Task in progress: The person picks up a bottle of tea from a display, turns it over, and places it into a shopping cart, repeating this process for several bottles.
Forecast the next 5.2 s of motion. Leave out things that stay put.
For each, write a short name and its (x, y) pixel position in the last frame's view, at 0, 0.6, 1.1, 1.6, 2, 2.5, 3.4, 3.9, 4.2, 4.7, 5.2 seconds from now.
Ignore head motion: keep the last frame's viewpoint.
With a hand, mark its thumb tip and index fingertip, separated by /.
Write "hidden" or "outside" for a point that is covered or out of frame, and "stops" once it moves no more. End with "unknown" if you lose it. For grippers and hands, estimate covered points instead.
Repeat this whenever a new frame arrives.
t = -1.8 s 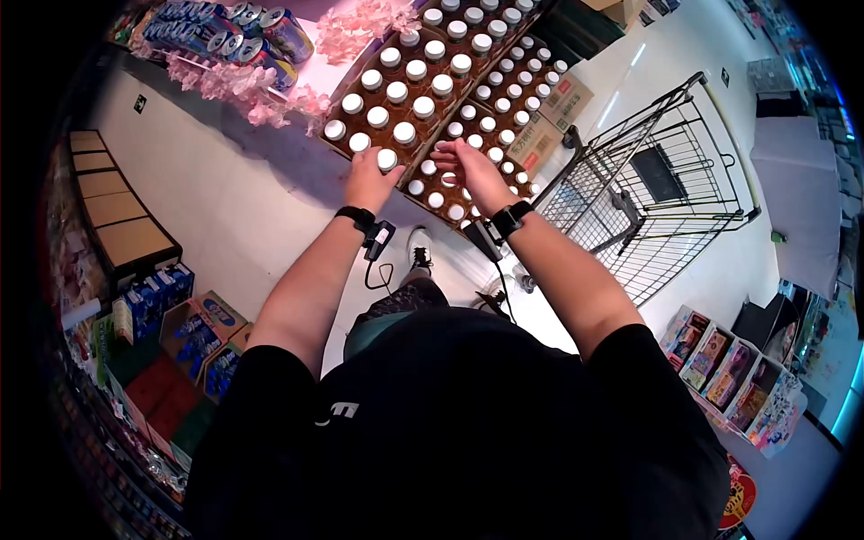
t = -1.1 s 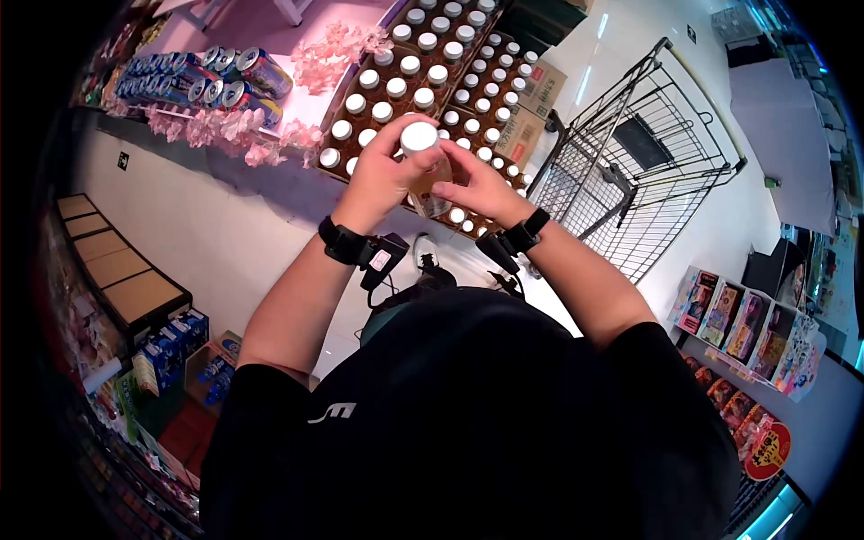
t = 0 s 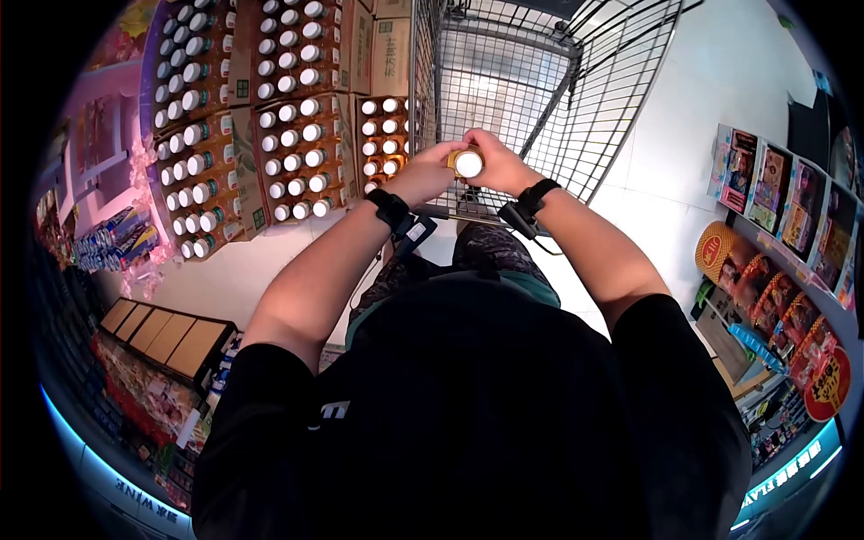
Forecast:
white-capped tea bottle: (466, 165) (436, 175) (441, 171) (453, 105) (458, 12) stops
white-capped tea bottle: (221, 217) (221, 217) (221, 217) (221, 217) (221, 217) (221, 217) (195, 254) (165, 332) (214, 304) (334, 235) (488, 82)
left hand: (456, 171)/(466, 151) (364, 218)/(370, 206) (337, 239)/(342, 230) (335, 252)/(340, 247) (352, 263)/(357, 259) (326, 256)/(331, 250) (194, 257)/(185, 253) (106, 356)/(106, 288) (161, 328)/(220, 255) (267, 222)/(368, 172) (443, 74)/(449, 59)
right hand: (463, 175)/(463, 138) (434, 180)/(428, 155) (429, 183)/(430, 159) (457, 102)/(465, 81) (448, 10)/outside outside (211, 267)/(202, 244) (158, 358)/(145, 288) (173, 348)/(161, 282) (324, 301)/(289, 170) (496, 70)/(520, 27)

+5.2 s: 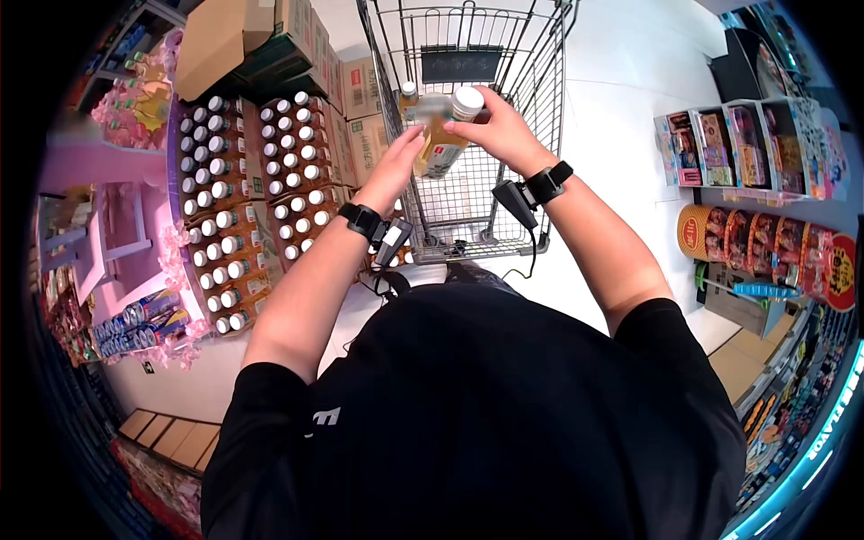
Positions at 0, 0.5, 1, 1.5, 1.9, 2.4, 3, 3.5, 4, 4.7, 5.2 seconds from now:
white-capped tea bottle: (447, 136) (440, 96) (430, 96) stops
white-capped tea bottle: (247, 267) (247, 267) (247, 267) (247, 267) (241, 271) (208, 334) (261, 302) (361, 203) (477, 105) (450, 96) (448, 95)
left hand: (420, 137)/(420, 130) (382, 250)/(389, 251) (371, 286)/(377, 286) (252, 294)/(243, 293) (237, 265)/(230, 271) (172, 335)/(170, 321) (225, 334)/(238, 263) (334, 207)/(349, 171) (462, 98)/(459, 92) (423, 181)/(430, 179) (386, 199)/(393, 192)
right hand: (449, 124)/(455, 97) (433, 97)/(442, 82) (422, 99)/(433, 83) (441, 126)/(443, 121) (365, 217)/(363, 206) (229, 343)/(207, 300) (247, 351)/(247, 272) (366, 197)/(357, 158) (471, 93)/(470, 80) (441, 95)/(449, 88) (450, 99)/(465, 93)

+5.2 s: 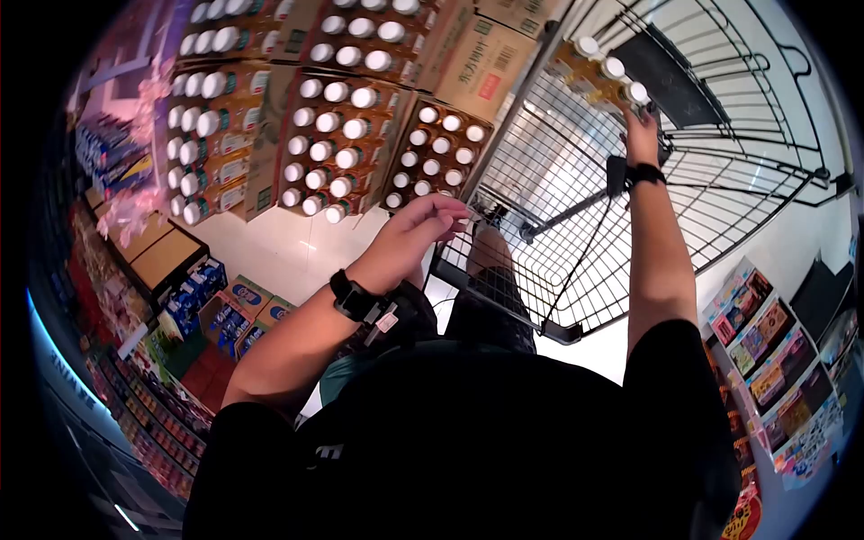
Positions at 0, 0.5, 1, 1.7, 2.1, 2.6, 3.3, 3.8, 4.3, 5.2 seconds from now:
white-capped tea bottle: (215, 127) (215, 127) (180, 156) hidden outside outside (645, 387) (659, 135) (645, 116) (644, 121)
white-capped tea bottle: (169, 127) (169, 127) (169, 127) hidden hidden hidden hidden hidden hidden (211, 102)
left hand: (446, 215)/(462, 204) (199, 136)/(187, 131) (174, 150)/(171, 136) unknown
right hand: (622, 106)/(640, 110) (616, 229)/(611, 215) (408, 355)/(414, 324) unknown

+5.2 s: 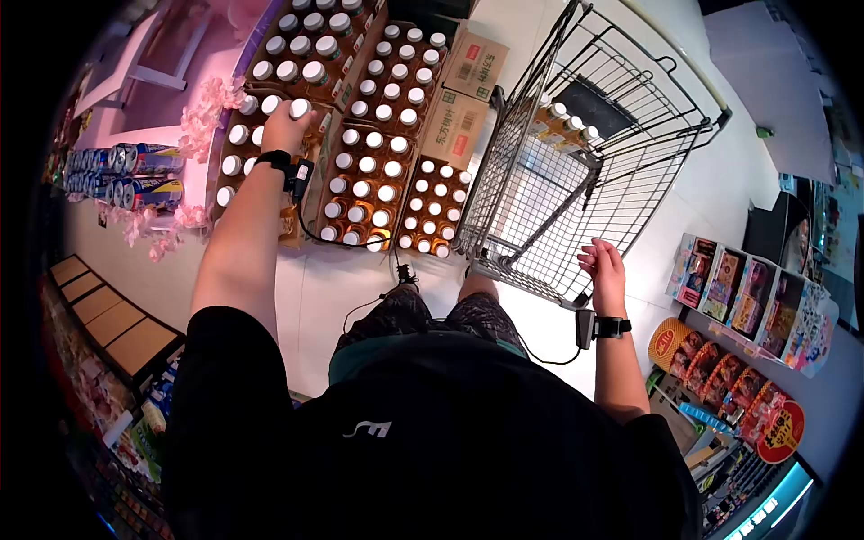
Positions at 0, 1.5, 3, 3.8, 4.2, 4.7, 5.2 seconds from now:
white-capped tea bottle: (302, 117) (639, 430) (635, 181) (595, 148) stops
white-capped tea bottle: (261, 230) (261, 230) (261, 230) (261, 230) (261, 230) (248, 232) (244, 245)
left hand: (314, 107)/(300, 106) (676, 459)/(680, 365) (598, 194)/(585, 187) (505, 238)/(501, 235) (428, 209)/(431, 202) (253, 223)/(231, 220) (245, 247)/(228, 239)
right hand: (600, 242)/(593, 238) (691, 454)/(705, 396) (634, 180)/(634, 170) (587, 145)/(595, 140) (600, 165)/(598, 168) (590, 198)/(585, 198) (545, 217)/(540, 208)

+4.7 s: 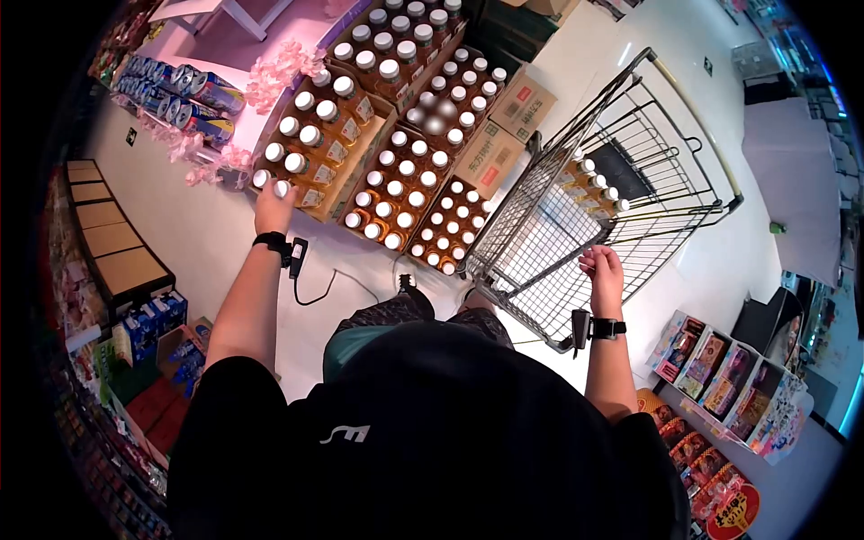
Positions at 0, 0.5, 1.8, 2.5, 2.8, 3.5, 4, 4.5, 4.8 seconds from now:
white-capped tea bottle: (285, 192) (284, 199) (626, 295) (590, 284) (612, 247) (620, 224) stops
left hand: (293, 184)/(273, 175) (285, 200)/(272, 188) (656, 283)/(649, 299) (577, 267)/(578, 245) (526, 245)/(520, 230) (497, 264)/(492, 249) (488, 252)/(479, 244) (312, 156)/(281, 145) (309, 166)/(296, 164)
right hand: (598, 246)/(594, 245) (560, 245)/(557, 238) (672, 333)/(664, 276) (580, 293)/(608, 267) (604, 249)/(620, 239) (612, 222)/(622, 218) (607, 227)/(607, 235) (609, 242)/(605, 241) (604, 254)/(609, 248)

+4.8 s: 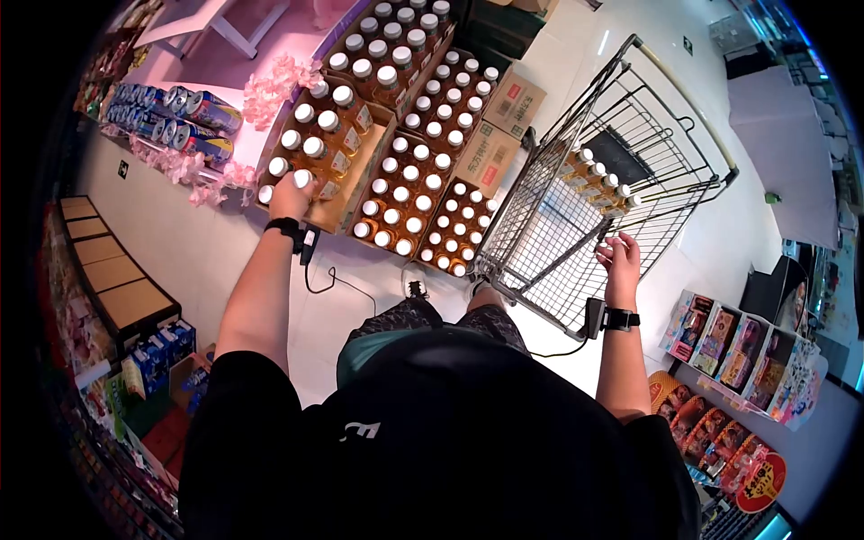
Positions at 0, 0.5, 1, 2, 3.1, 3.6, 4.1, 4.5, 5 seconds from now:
white-capped tea bottle: (313, 186) (296, 219) (669, 486) (676, 295) (560, 161) (565, 167) (565, 167) (565, 167) hidden
white-capped tea bottle: (325, 154) (325, 154) (325, 154) (325, 154) (325, 154) (325, 154) (321, 158) (310, 182) (603, 311)
left hand: (315, 178)/(301, 177) (257, 157)/(260, 93) unknown
right hand: (616, 237)/(619, 231) (509, 249)/(520, 167) (641, 437)/(744, 278) (656, 296)/(680, 236) (547, 165)/(556, 152) (563, 187)/(570, 176) (600, 238)/(599, 230) (532, 229)/(528, 198) (608, 377)/(663, 230)

